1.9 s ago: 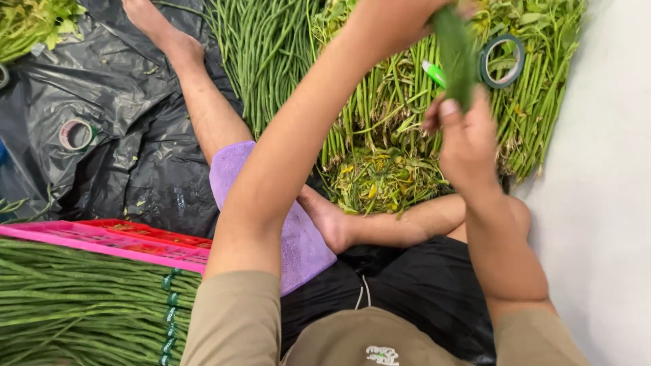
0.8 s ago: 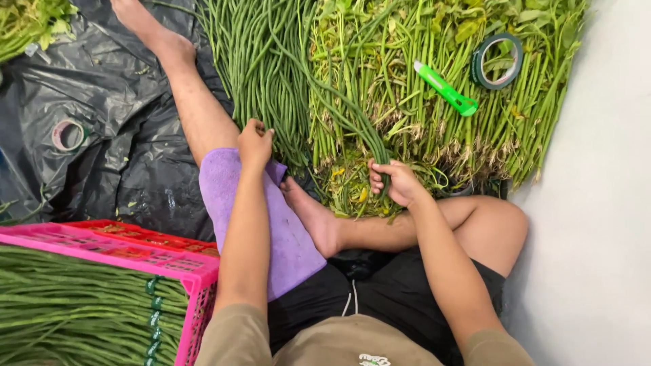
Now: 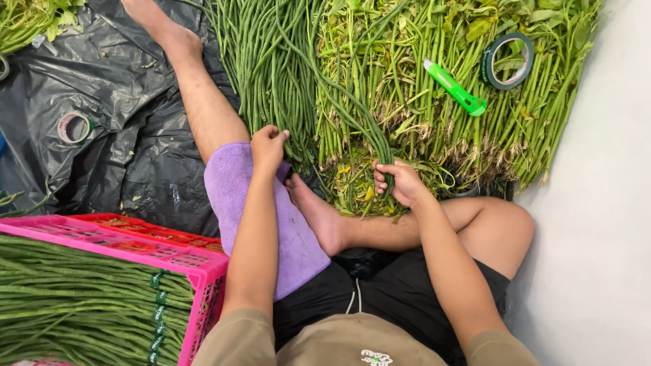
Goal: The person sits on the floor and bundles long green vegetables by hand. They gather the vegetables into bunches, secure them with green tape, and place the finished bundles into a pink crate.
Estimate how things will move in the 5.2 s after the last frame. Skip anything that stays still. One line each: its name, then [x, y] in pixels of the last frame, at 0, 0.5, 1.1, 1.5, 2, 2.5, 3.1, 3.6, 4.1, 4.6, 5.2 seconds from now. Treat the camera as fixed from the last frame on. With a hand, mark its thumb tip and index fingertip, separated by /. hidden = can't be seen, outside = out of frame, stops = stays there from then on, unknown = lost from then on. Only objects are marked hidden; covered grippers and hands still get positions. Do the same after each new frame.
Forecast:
bunch of long green beans: [361, 117] [360, 117] [360, 117] [358, 120] [361, 116] [346, 124] [344, 119] [343, 117] [345, 113] [340, 119] [343, 119]
left hand: [285, 135]/[282, 135] [282, 133]/[286, 131] [296, 134]/[285, 136] [301, 128]/[302, 135] [332, 142]/[336, 151] [362, 168]/[369, 179] [364, 165]/[366, 173] [357, 156]/[367, 162] [351, 149]/[361, 155] [351, 154]/[356, 169] [354, 154]/[361, 155]
right hand: [379, 164]/[375, 164] [379, 165]/[375, 164] [378, 166]/[374, 164] [371, 167]/[366, 167] [375, 154]/[370, 154] [373, 157]/[371, 165] [366, 156]/[368, 167] [369, 148]/[371, 158] [364, 144]/[368, 151] [358, 161]/[364, 163] [361, 157]/[370, 163]

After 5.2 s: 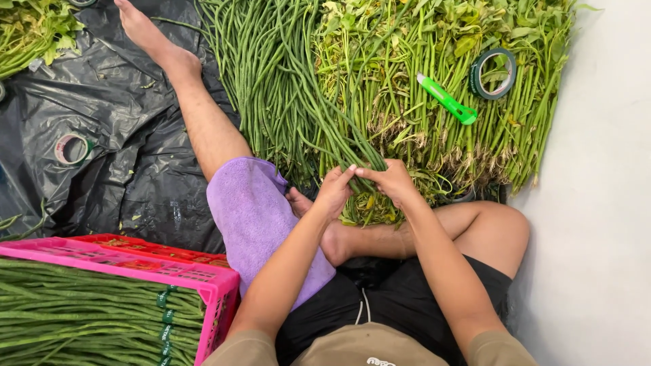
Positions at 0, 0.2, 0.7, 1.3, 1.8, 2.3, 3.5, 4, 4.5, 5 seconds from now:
left hand: [352, 166]/[359, 167] [353, 166]/[361, 165] [350, 167]/[356, 166] [347, 164]/[353, 160] [345, 168]/[353, 166] [346, 163]/[353, 169] [338, 156]/[343, 160] [335, 156]/[343, 160] [327, 150]/[331, 150] [328, 150]/[333, 144]
right hand: [360, 169]/[368, 175] [371, 157]/[371, 166] [363, 176]/[368, 174] [357, 181]/[360, 172] [361, 178]/[363, 179] [358, 176]/[358, 177] [350, 179]/[355, 180] [350, 183]/[356, 174] [375, 160]/[368, 163] [374, 161]/[367, 162]

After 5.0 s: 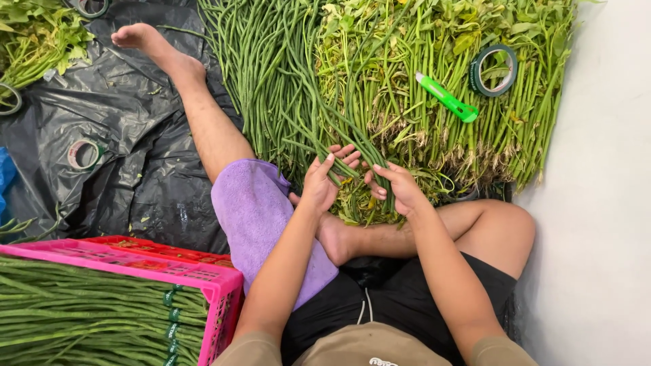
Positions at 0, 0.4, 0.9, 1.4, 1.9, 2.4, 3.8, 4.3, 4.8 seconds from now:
bunch of long green beans: [338, 132] [339, 134] [342, 132] [346, 125] [349, 125] [348, 142] [479, 94] [437, 62] [340, 173]
left hand: [331, 155]/[336, 149] [353, 171]/[359, 171] [379, 195]/[374, 184] [316, 162]/[302, 160] [308, 163]/[306, 167] [374, 200]/[377, 207] [406, 46]/[398, 47] [326, 13]/outside [386, 206]/[389, 185]
right hand: [377, 165]/[370, 166] [373, 168]/[370, 168] [366, 180]/[367, 184] [378, 168]/[378, 177] [382, 164]/[383, 169] [363, 179]/[369, 185] [617, 158]/[618, 154] [543, 158]/[554, 152] [392, 212]/[396, 194]

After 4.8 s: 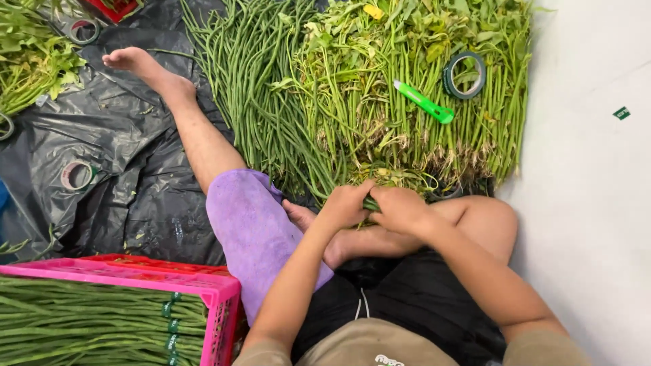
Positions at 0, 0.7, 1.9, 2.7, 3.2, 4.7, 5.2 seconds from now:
bunch of long green beans: [323, 183] [322, 187] [325, 192] [313, 166] outside [306, 172] [309, 171]
left hand: [370, 212]/[371, 191] [372, 212]/[368, 206] [373, 212]/[367, 209] [313, 166]/[316, 165] outside [372, 186]/[369, 175] [379, 171]/[372, 170]
right hand: [375, 216]/[378, 200] [352, 113]/[357, 118] [369, 126]/[376, 130] [347, 127]/[344, 127] [363, 133]/[356, 131] [395, 143]/[393, 148] [431, 129]/[398, 141]

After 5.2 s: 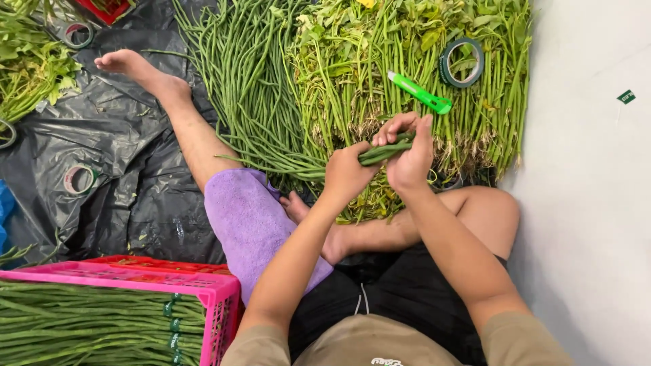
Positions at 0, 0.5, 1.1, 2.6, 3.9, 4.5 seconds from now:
bunch of long green beans: [305, 165] [306, 164] [307, 168] [296, 166] [316, 174] [320, 181]
left hand: [378, 162]/[371, 162] [379, 164]/[373, 166] [375, 175]/[380, 153] [367, 160]/[365, 159] [370, 185]/[370, 183] [373, 192]/[373, 183]
right hand: [429, 115]/[395, 129] [412, 127]/[400, 126] [411, 130]/[393, 136] [371, 177]/[369, 168] [367, 177]/[377, 178] [358, 186]/[366, 180]

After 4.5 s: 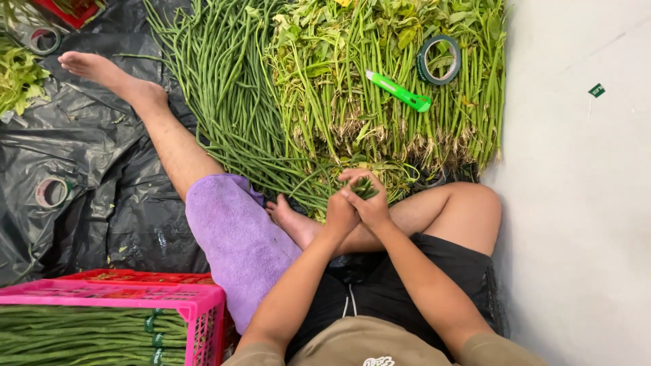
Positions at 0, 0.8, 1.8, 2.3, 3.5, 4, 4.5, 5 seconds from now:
bunch of long green beans: [302, 186] [303, 191] [294, 221] [291, 220] [293, 211] [300, 211] [298, 212] [298, 217]
left hand: [356, 194]/[356, 185] [363, 214]/[363, 192] [366, 235]/[366, 233] [361, 223]/[351, 233] [368, 233]/[359, 219] [364, 237]/[366, 222] [367, 230]/[366, 220] [372, 222]/[361, 234]
right hand: [339, 190]/[347, 184] [336, 203]/[346, 207] [345, 223]/[347, 239] [338, 235]/[347, 214] [348, 219]/[347, 228] [349, 225]/[355, 216] [350, 228]/[355, 245] [354, 221]/[367, 244]

